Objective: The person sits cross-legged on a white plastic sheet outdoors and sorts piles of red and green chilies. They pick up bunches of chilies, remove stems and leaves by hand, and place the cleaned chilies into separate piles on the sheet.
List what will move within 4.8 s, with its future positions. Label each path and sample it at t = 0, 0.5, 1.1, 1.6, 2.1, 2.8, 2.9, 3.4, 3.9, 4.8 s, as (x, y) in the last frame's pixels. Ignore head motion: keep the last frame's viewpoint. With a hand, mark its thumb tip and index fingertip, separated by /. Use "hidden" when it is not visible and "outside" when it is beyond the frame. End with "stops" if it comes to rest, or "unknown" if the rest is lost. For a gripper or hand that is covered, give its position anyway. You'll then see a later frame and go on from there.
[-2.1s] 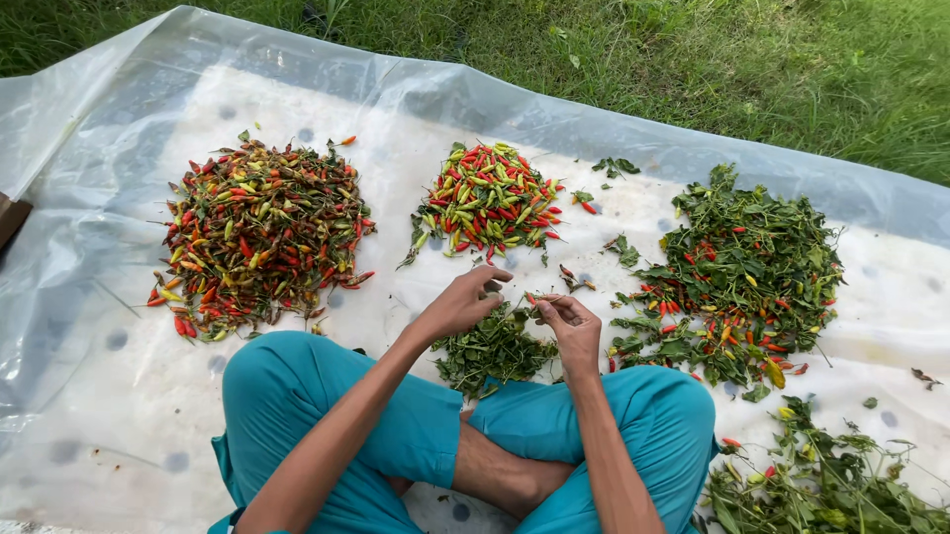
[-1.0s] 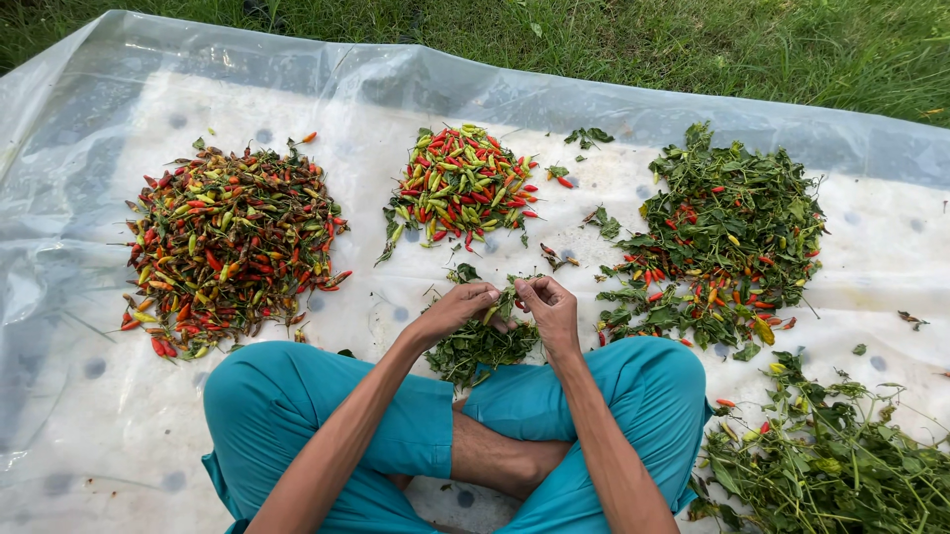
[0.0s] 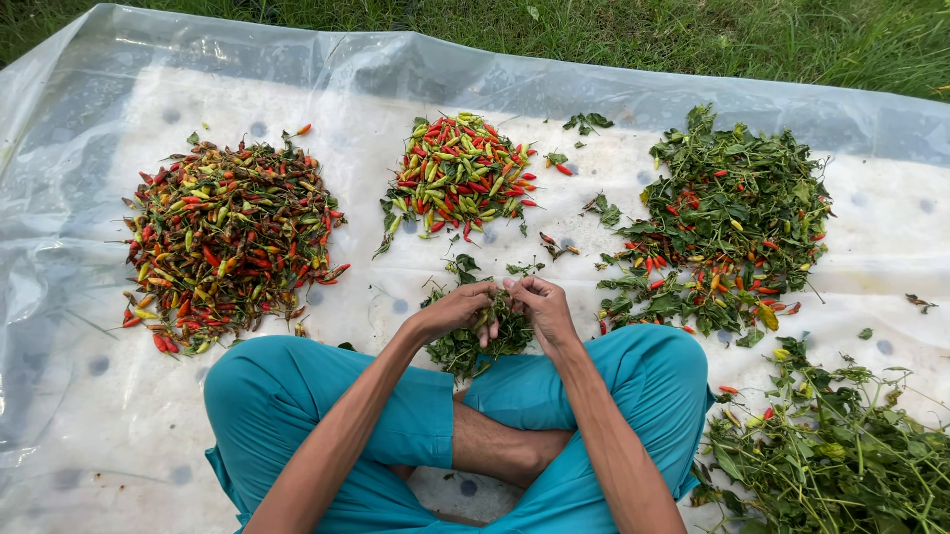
small red chili: hidden hidden (505, 269) (492, 271) (488, 287) (494, 281) (489, 280) (487, 293) (486, 287) (455, 213)
left hand: (491, 302)/(508, 305) (486, 311)/(504, 316) (301, 217)/(315, 209) (455, 284)/(465, 262) (475, 287)/(485, 294) (484, 299)/(493, 306) (480, 298)/(489, 309) (487, 305)/(489, 306) (487, 294)/(484, 297) (452, 217)/(460, 211)
right hand: (504, 279)/(515, 295) (525, 267)/(528, 285) (510, 278)/(517, 273) (501, 283)/(507, 276) (493, 290)/(500, 283) (497, 291)/(499, 288) (495, 293)/(498, 289) (498, 293)/(504, 286) (490, 291)/(498, 288) (513, 277)/(516, 286)

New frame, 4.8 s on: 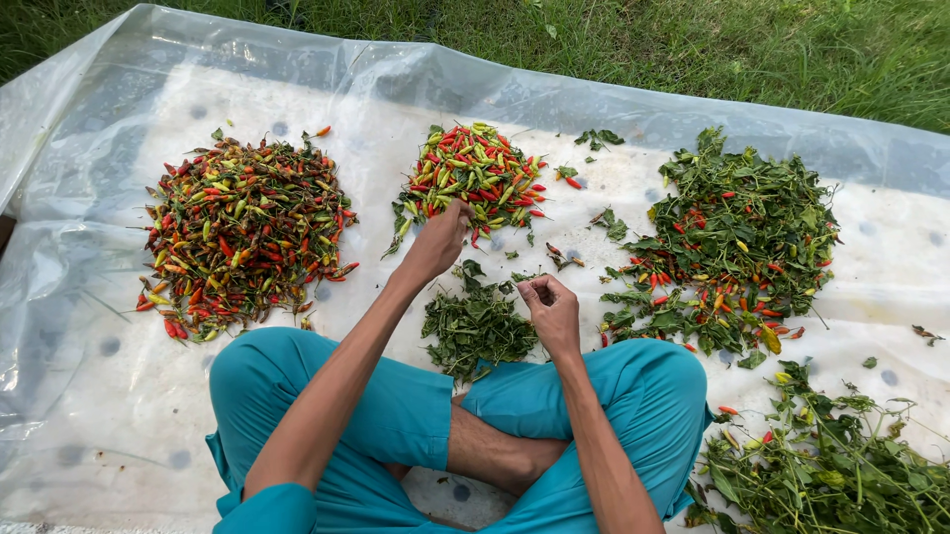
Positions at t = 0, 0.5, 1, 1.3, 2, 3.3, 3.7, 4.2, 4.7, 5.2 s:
shriveled reddish-brown chili: (552, 251) (552, 251) (551, 250) (553, 243) (214, 188) hidden hidden hidden hidden hidden
left hand: (464, 222)/(471, 216) (467, 233)/(477, 231) (532, 254)/(540, 258) (545, 251)/(550, 249) (223, 197)/(219, 187) (480, 303)/(476, 298) (468, 293)/(478, 278) (438, 301)/(445, 292) (496, 310)/(498, 299) (474, 316)/(469, 323)
right hand: (519, 283)/(522, 293) (565, 291)/(564, 289) (510, 333)/(510, 328) (507, 335)/(508, 330) (516, 328)/(511, 321) (517, 335)/(515, 332) (518, 328)/(516, 324) (538, 308)/(533, 304) (515, 312)/(504, 291) (512, 335)/(516, 325)

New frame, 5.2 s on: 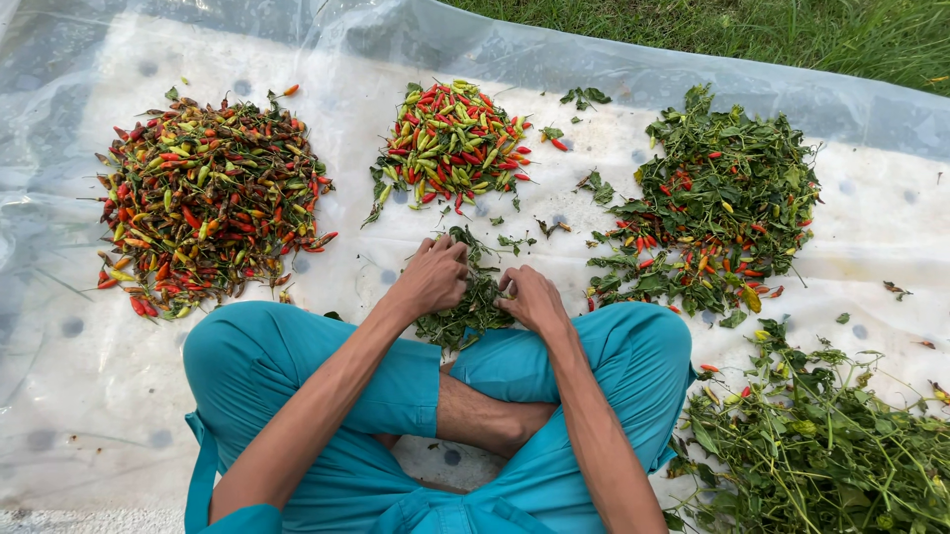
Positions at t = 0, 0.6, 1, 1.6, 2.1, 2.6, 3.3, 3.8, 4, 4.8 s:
left hand: (459, 283)/(454, 290) (460, 307)/(462, 275) (454, 308)/(445, 295) (472, 282)/(474, 277) (472, 265)/(471, 260) (469, 279)/(476, 275) (459, 261)/(479, 247) (489, 283)/(483, 261) (475, 274)/(480, 268) (485, 269)/(460, 291)
right hand: (498, 301)/(502, 291) (485, 300)/(481, 286) (480, 304)/(479, 298) (484, 272)/(490, 263) (487, 272)/(494, 259) (487, 273)/(493, 262) (495, 267)/(504, 253) (501, 275)/(496, 259) (509, 270)/(502, 262) (484, 262)/(483, 255)

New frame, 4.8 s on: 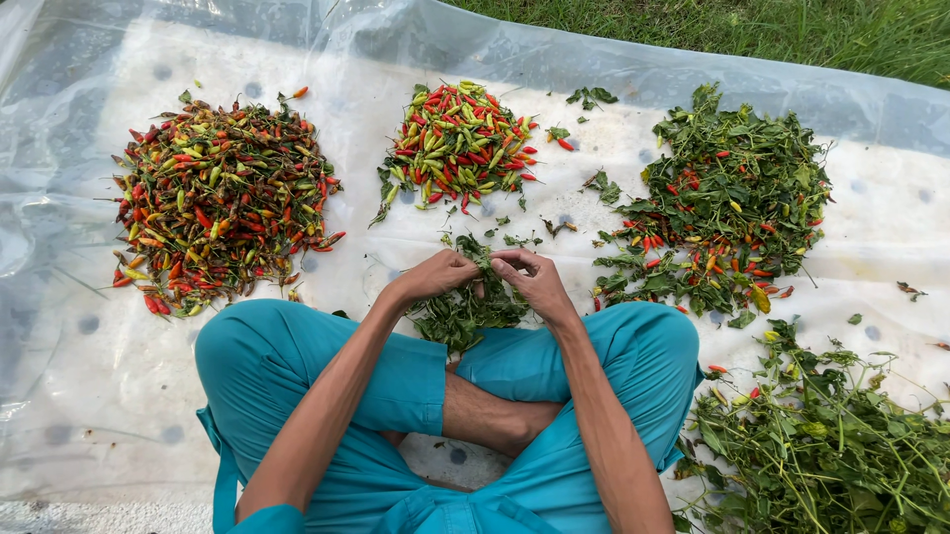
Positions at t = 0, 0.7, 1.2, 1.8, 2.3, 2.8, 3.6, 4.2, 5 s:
small bunch of green leaves and stems: (473, 304) (474, 297) (474, 300) (464, 303) (464, 303) (464, 303) (464, 303) (464, 303) (451, 315)
small dark orange chili: hidden hidden hidden (489, 261) (461, 252) (486, 271) (481, 247) (302, 126) hidden
left hand: (490, 268)/(465, 290) (464, 254)/(462, 252) (480, 258)/(480, 260) (483, 250)/(490, 257) (459, 231)/(484, 238) (493, 272)/(492, 276) (475, 248)/(482, 251) (294, 134)/(306, 122) (419, 247)/(427, 245)
right hand: (490, 262)/(489, 255) (541, 273)/(544, 270) (511, 276)/(513, 276) (498, 269)/(503, 250) (498, 270)/(503, 260) (496, 274)/(504, 265) (497, 272)/(506, 269) (503, 272)/(504, 267) (468, 322)/(442, 310)

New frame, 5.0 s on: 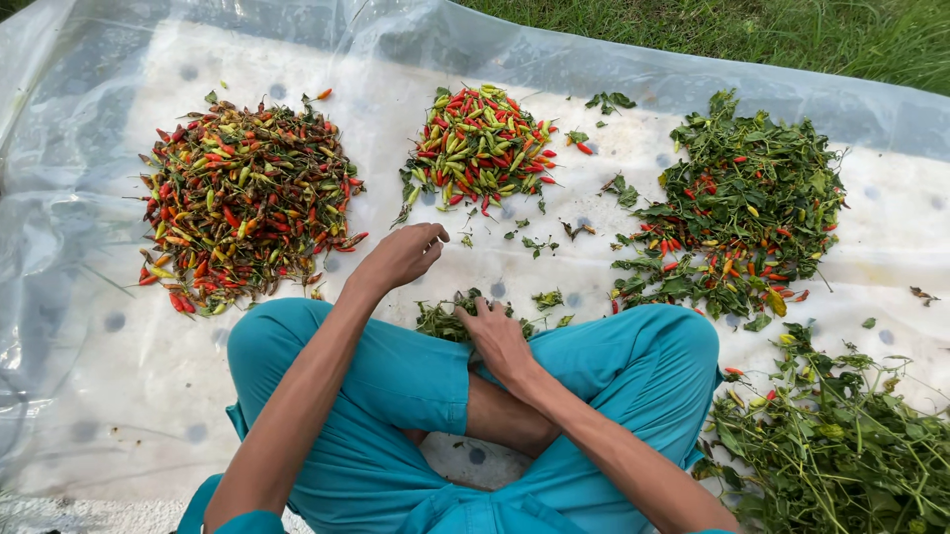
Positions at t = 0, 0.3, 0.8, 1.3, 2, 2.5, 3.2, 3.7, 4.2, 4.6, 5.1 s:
small bunch of green leaves and stems: (473, 316) (515, 280) (494, 310) (493, 285) (535, 299) outside hidden hidden hidden hidden hidden
bunch of leafy sprigs with red chilies: (661, 273) (661, 273) (661, 273) (661, 273) (661, 273) (661, 273) (661, 273) (661, 273) (661, 273) (667, 266) (593, 261)
left hand: (438, 249)/(445, 246) (446, 251)/(453, 241) (464, 329)/(448, 337) (430, 293)/(417, 293) (431, 246)/(425, 249) (465, 268)/(458, 267) (462, 274)/(452, 270) (443, 272)/(438, 270) (450, 268)/(444, 265) (457, 272)/(452, 268) (459, 270)/(454, 266)
right hand: (483, 323)/(458, 312) (519, 268)/(520, 238) (517, 315)/(540, 280) (520, 343)/(477, 258) (525, 300)/(502, 264) outside (911, 338)/(929, 324) (742, 170)/(808, 171) (743, 208)/(780, 181) (646, 248)/(684, 194) (587, 268)/(590, 250)

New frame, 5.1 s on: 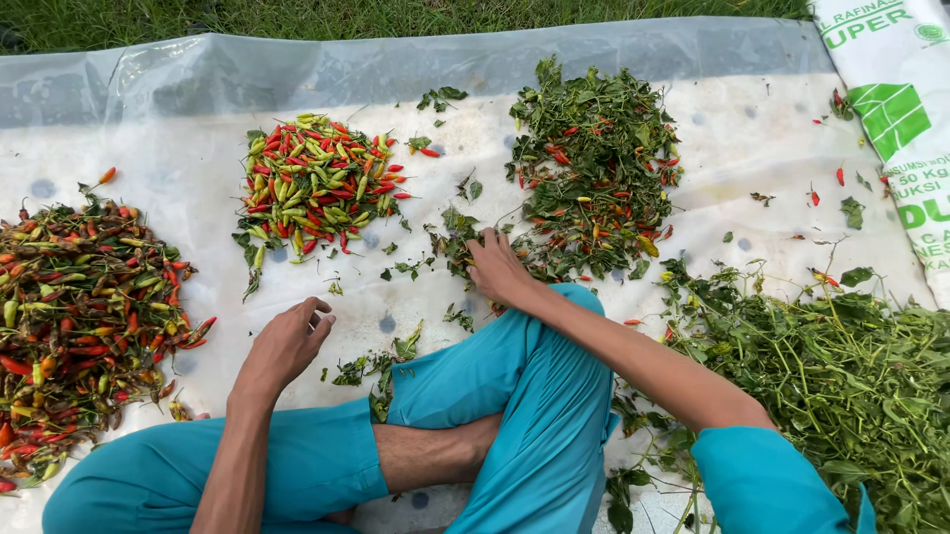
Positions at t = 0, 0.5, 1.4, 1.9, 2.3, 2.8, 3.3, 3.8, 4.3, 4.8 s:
bunch of leafy sprigs with red chilies: (478, 255) (471, 280) (388, 329) (376, 327) (362, 344) (352, 365) stops
left hand: (329, 320)/(326, 315) (336, 318)/(332, 311) (323, 315)/(322, 309) (326, 319)/(323, 316) (359, 332)/(361, 321) (350, 313)/(352, 312) (357, 318)/(360, 303) (361, 324)/(360, 293) (357, 317)/(363, 312) (356, 318)/(360, 289)
right hand: (471, 267)/(470, 247) (526, 236)/(564, 205) (403, 323)/(403, 300) (408, 317)/(419, 286) (432, 291)/(423, 268) (419, 271)/(416, 262) (376, 316)/(372, 293) (360, 327)/(366, 315) (361, 323)/(366, 310) (364, 318)/(371, 300)

